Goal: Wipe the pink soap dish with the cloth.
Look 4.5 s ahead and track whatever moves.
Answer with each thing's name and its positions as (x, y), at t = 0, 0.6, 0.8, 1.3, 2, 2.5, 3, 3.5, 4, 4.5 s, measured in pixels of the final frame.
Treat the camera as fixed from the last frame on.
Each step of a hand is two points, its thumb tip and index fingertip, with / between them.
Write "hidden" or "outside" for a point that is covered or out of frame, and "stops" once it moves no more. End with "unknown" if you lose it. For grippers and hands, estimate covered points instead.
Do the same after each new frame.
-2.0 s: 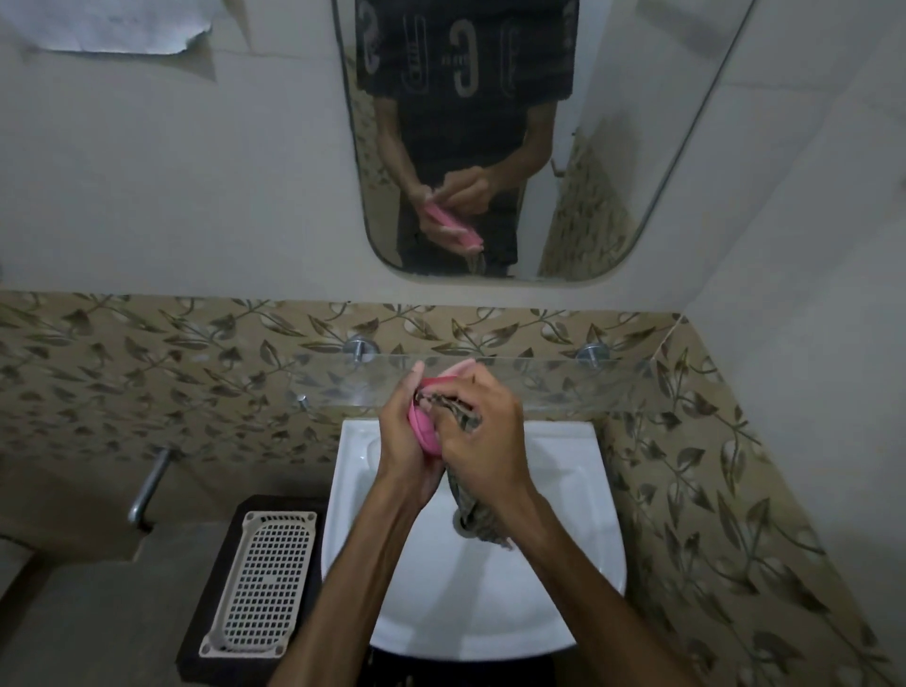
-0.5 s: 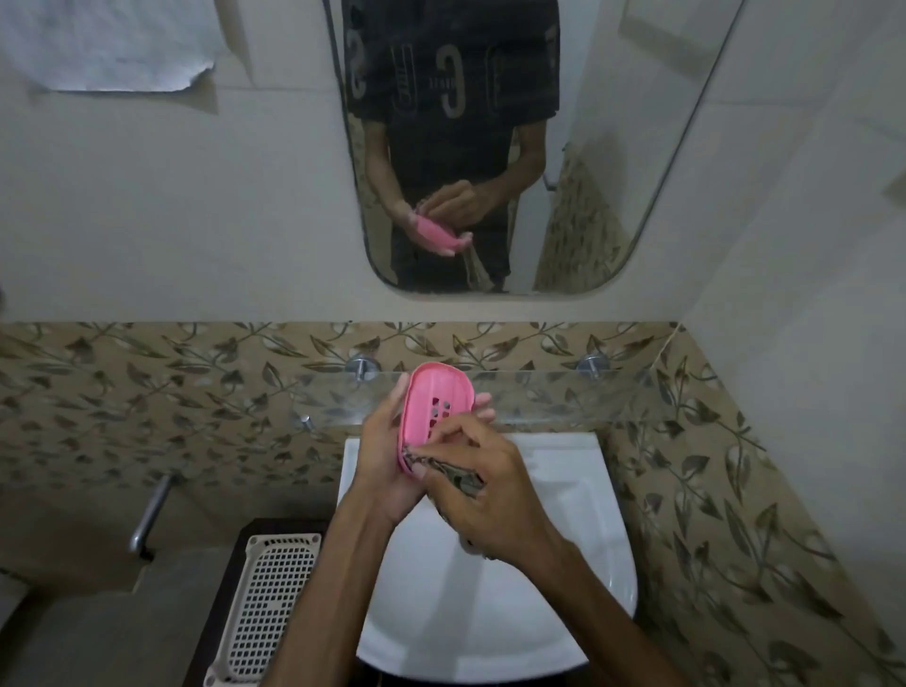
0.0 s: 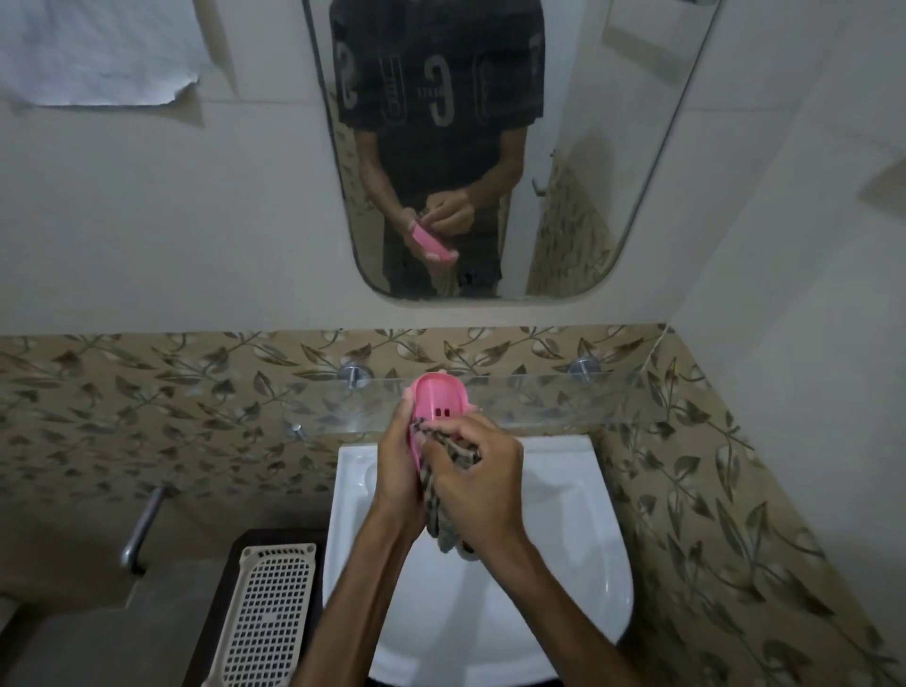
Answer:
pink soap dish: (439, 408) (439, 392) (446, 393) (438, 427) (438, 414) (421, 422) (420, 413) (431, 427) (430, 420) (446, 438)
checkered cloth: (439, 484) (447, 467) (451, 478) (453, 509) (451, 501) (458, 528) (442, 511) (459, 479) (450, 500) (469, 473)
left hand: (414, 393)/(464, 403) (433, 398)/(443, 370) (439, 417)/(461, 399) (428, 400)/(463, 415) (423, 394)/(450, 401) (412, 391)/(449, 398) (412, 389)/(449, 390) (405, 395)/(437, 390) (401, 399)/(434, 401) (421, 405)/(452, 392)
right hand: (422, 438)/(421, 421) (449, 395)/(442, 389) (437, 405)/(445, 395) (423, 470)/(412, 452) (430, 445)/(420, 425) (424, 427)/(416, 412) (427, 410)/(419, 396) (461, 385)/(465, 374) (441, 441)/(441, 436) (469, 408)/(469, 400)

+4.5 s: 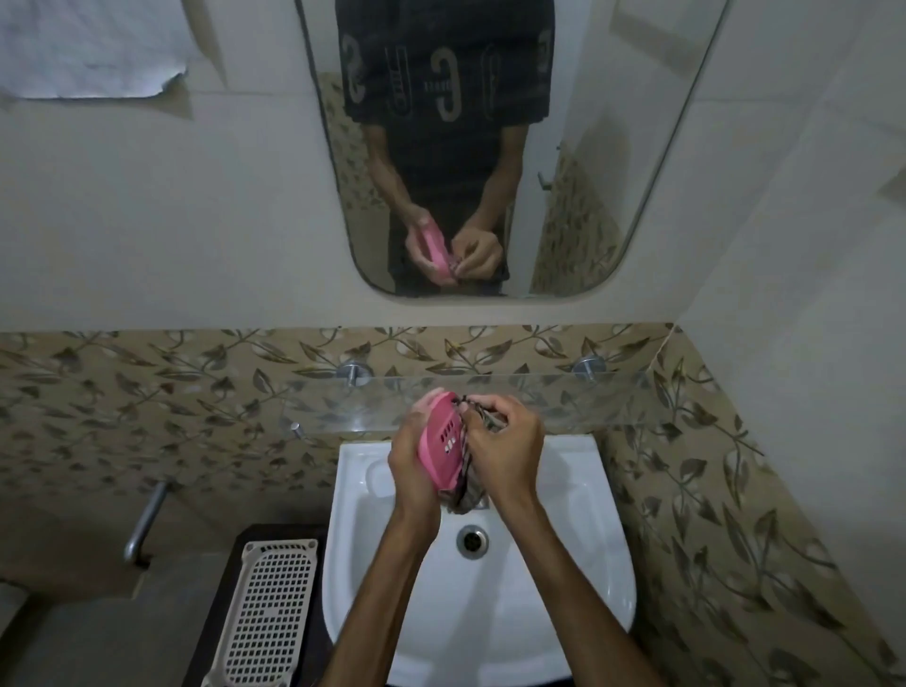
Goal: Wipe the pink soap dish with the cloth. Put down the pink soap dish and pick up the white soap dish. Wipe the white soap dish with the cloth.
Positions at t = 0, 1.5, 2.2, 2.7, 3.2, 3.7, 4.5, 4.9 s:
pink soap dish: (443, 441) (480, 457) (431, 510) (413, 469) (394, 459) stops
white soap dish with printed top: hidden (394, 470) (394, 470) (347, 470) (349, 491) (428, 490) (455, 468) (461, 464)
checkered cloth: (467, 476) (489, 547) (448, 574) (409, 529) (402, 515) (464, 556) (499, 539) (493, 480)
left hand: (419, 406)/(450, 393) (504, 482)/(478, 403) (397, 499)/(373, 449) (367, 499)/(329, 476) (371, 524)/(334, 493) (441, 526)/(419, 466) (466, 484)/(472, 465) (470, 472)/(484, 450)
right hand: (468, 409)/(468, 400) (487, 447)/(464, 461) (438, 518)/(443, 525) (415, 478)/(410, 498) (398, 475)/(401, 497) (456, 508)/(449, 513) (473, 484)/(474, 491) (477, 464)/(471, 455)

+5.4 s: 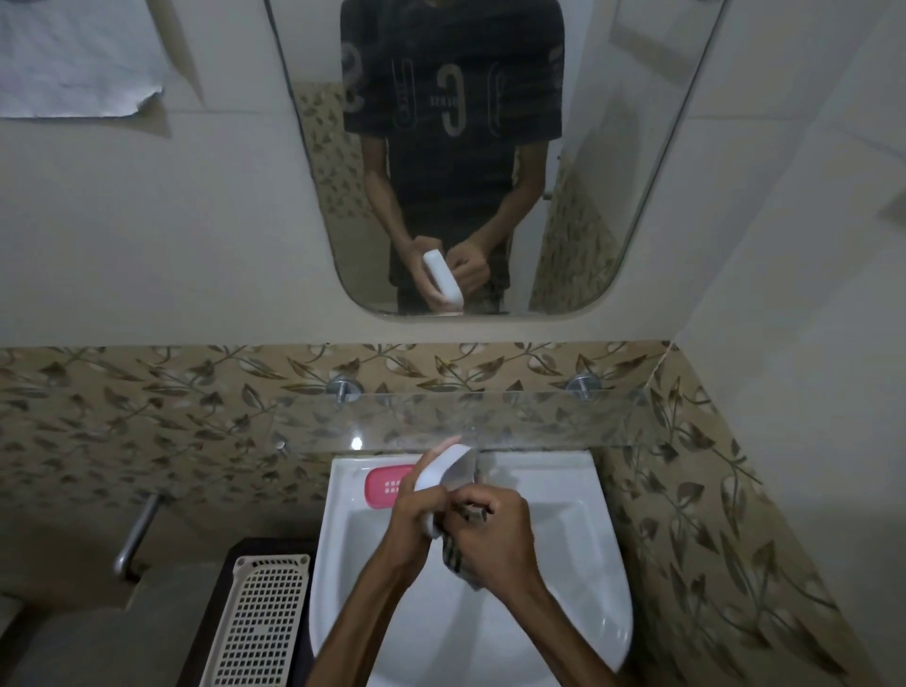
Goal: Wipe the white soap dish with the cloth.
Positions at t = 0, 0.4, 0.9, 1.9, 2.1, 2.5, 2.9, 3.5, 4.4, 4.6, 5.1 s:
white soap dish with printed top: (444, 479) (451, 478) (444, 469) (426, 467) (443, 460) (438, 457) (440, 458) (433, 473) (438, 472) (433, 472) (433, 467)
checkered cloth: (456, 547) (482, 574) (469, 553) (464, 516) (462, 572) (477, 572) (448, 560) (456, 516) (477, 581) (446, 554) (447, 549)
left hand: (457, 504)/(465, 448) (459, 501)/(468, 452) (455, 489)/(466, 437) (429, 434)/(440, 434) (453, 440)/(464, 439) (452, 446)/(462, 443) (453, 449)/(453, 437) (423, 445)/(447, 447) (426, 473)/(451, 448) (423, 473)/(448, 447) (419, 459)/(443, 450)
right hand: (446, 512)/(435, 511) (462, 493)/(455, 484) (454, 486)/(450, 478) (451, 515)/(432, 493) (458, 491)/(449, 483) (448, 488)/(445, 494) (438, 503)/(425, 504) (453, 511)/(433, 491) (454, 487)/(447, 476) (447, 487)/(438, 475) (440, 473)/(432, 458)

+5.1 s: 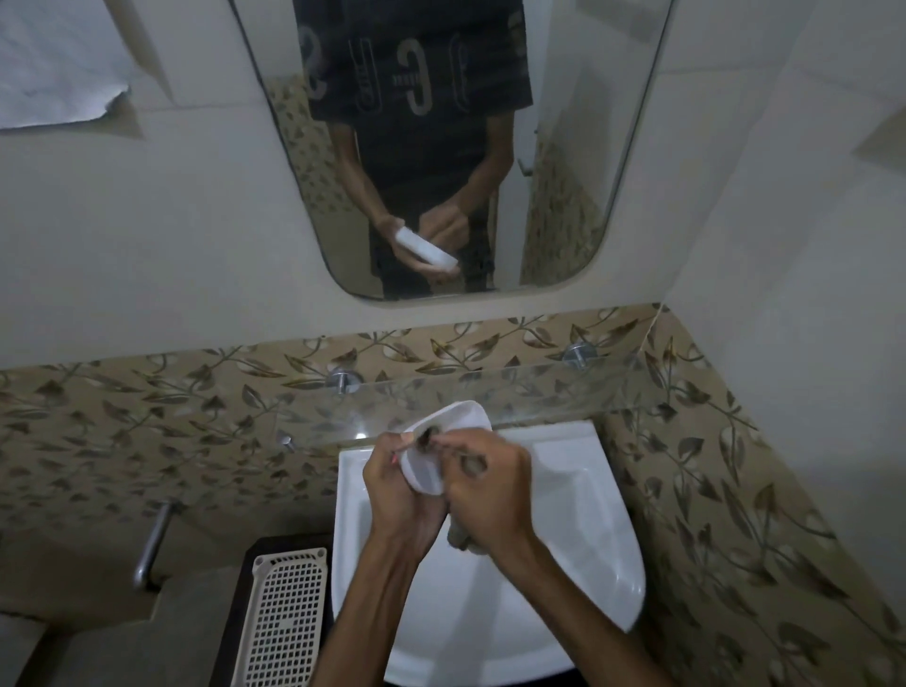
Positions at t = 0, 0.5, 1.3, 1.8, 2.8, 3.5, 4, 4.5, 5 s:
white soap dish with printed top: (440, 442) (442, 451) (441, 456) (448, 471) (438, 458) (442, 465) (457, 452) (436, 471) (437, 468)
checkered cloth: (462, 521) (481, 496) (449, 507) (478, 468) (473, 584) (470, 517) (487, 489) (478, 501) (485, 494)
left hand: (426, 437)/(448, 427) (429, 438)/(463, 414) (420, 450)/(456, 428) (429, 458)/(454, 426) (439, 451)/(439, 418) (440, 435)/(466, 454) (438, 446)/(450, 453) (438, 437)/(456, 443) (434, 432)/(456, 431)
right hand: (448, 450)/(438, 435) (479, 435)/(467, 429) (434, 462)/(412, 450) (484, 472)/(475, 471) (447, 495)/(430, 498) (450, 484)/(446, 460) (487, 417)/(497, 400) (468, 465)/(459, 447) (455, 460)/(448, 447)

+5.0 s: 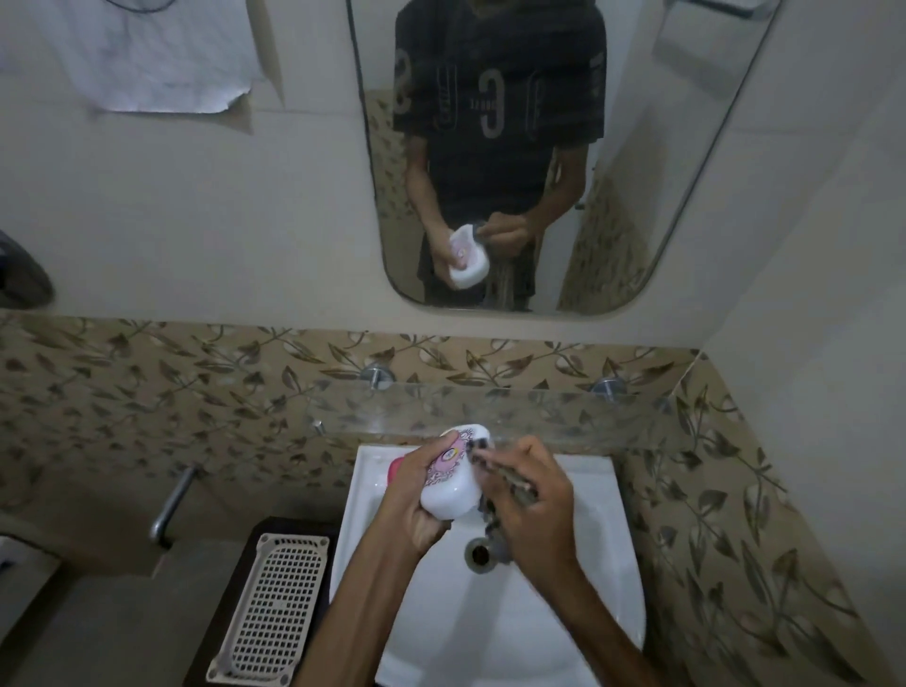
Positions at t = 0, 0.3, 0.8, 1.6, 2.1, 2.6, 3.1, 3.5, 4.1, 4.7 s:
white soap dish with printed top: (456, 472) (456, 467) (451, 452) (451, 427) (464, 450) (467, 433) (461, 431) (454, 434) (467, 464) (454, 458)
checkered cloth: (501, 503) (494, 494) (479, 505) (491, 490) (515, 494) (499, 493) (492, 520) (479, 509) (510, 516) (483, 543)
left hand: (458, 437)/(479, 440) (460, 434)/(476, 444) (450, 432)/(475, 427) (474, 424)/(489, 424) (461, 437)/(482, 433) (466, 425)/(492, 423) (463, 432)/(484, 424) (474, 428)/(503, 435) (443, 435)/(472, 435) (435, 427)/(442, 425)
right hand: (477, 465)/(472, 451) (472, 470)/(467, 456) (487, 445)/(487, 423) (497, 435)/(503, 419) (515, 432)/(518, 411) (480, 468)/(482, 447) (493, 443)/(491, 431) (482, 447)/(479, 438) (488, 456)/(485, 445) (502, 472)/(503, 448)

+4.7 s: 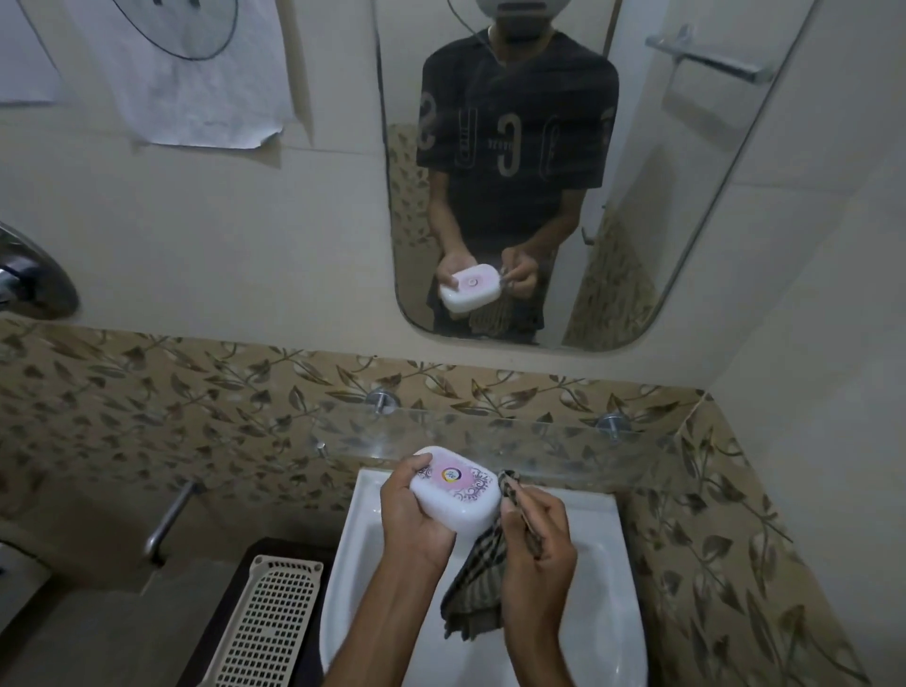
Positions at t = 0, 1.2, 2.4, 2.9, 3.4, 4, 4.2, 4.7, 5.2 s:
white soap dish with printed top: (454, 489) (467, 490) (481, 485) (477, 490) (456, 496) (468, 486) (458, 470) (462, 541) (423, 586)
checkered cloth: (480, 578) (498, 574) (497, 595) (510, 565) (480, 556) (506, 517) (477, 568) (481, 587) (547, 578)
left hand: (438, 456)/(444, 454) (469, 465)/(479, 470) (475, 489)/(506, 475) (482, 511)/(497, 473) (468, 532)/(481, 521) (481, 512)/(490, 477) (481, 465)/(488, 472) (470, 522)/(490, 531) (408, 559)/(433, 559)
right hand: (502, 505)/(504, 481) (513, 481)/(502, 463) (498, 499)/(496, 488) (499, 453)/(502, 440) (461, 502)/(457, 484) (507, 454)/(497, 455) (483, 481)/(484, 465) (493, 505)/(492, 484) (564, 548)/(556, 547)

